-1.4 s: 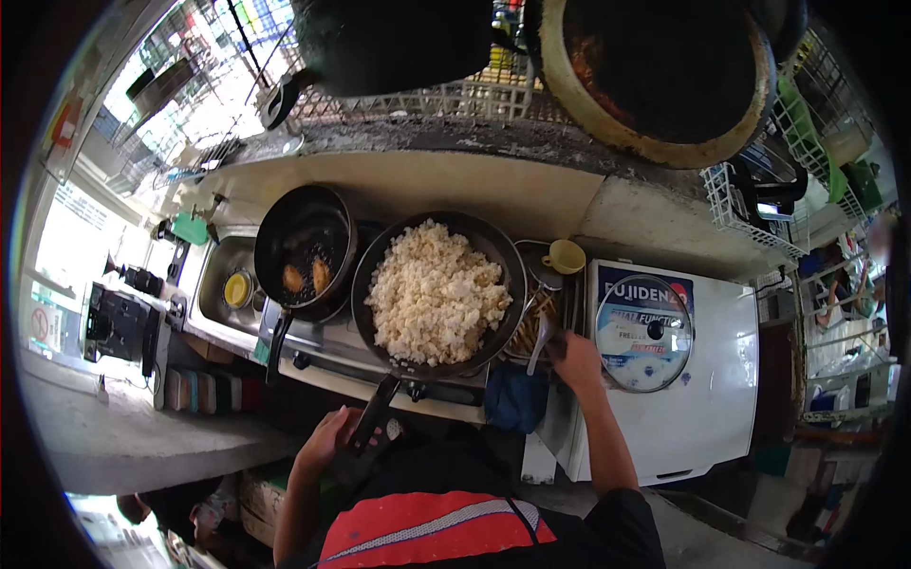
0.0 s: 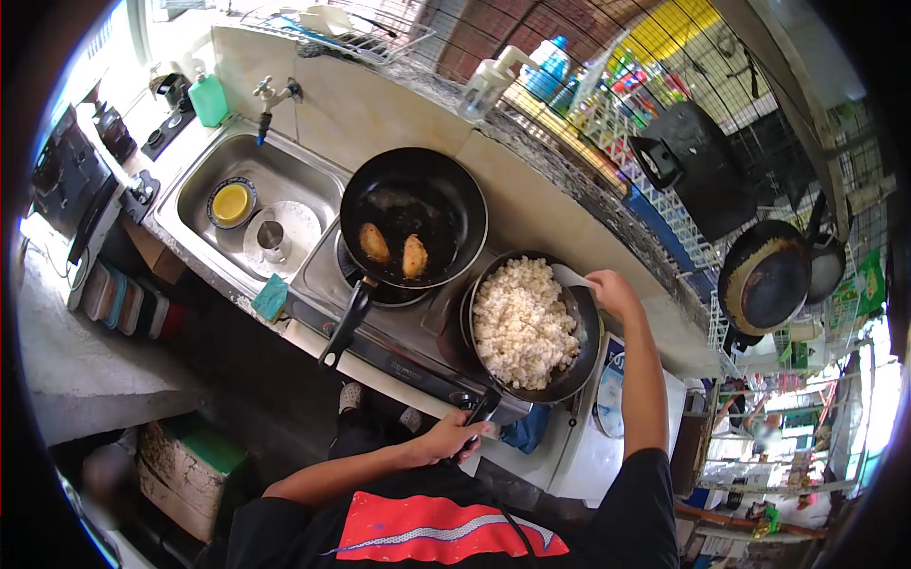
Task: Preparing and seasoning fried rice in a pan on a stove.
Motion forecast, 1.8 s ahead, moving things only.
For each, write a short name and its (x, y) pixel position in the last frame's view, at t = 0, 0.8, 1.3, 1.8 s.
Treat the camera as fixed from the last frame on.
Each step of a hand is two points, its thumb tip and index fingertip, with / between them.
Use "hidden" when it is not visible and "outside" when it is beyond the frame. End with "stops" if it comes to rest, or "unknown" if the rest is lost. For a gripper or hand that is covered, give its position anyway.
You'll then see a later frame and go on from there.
metal serving spoon: (572, 279) (565, 327) (533, 287) (517, 281)
right hand: (588, 285)/(584, 280) (588, 341)/(578, 330) (549, 297)/(544, 296) (543, 287)/(538, 285)

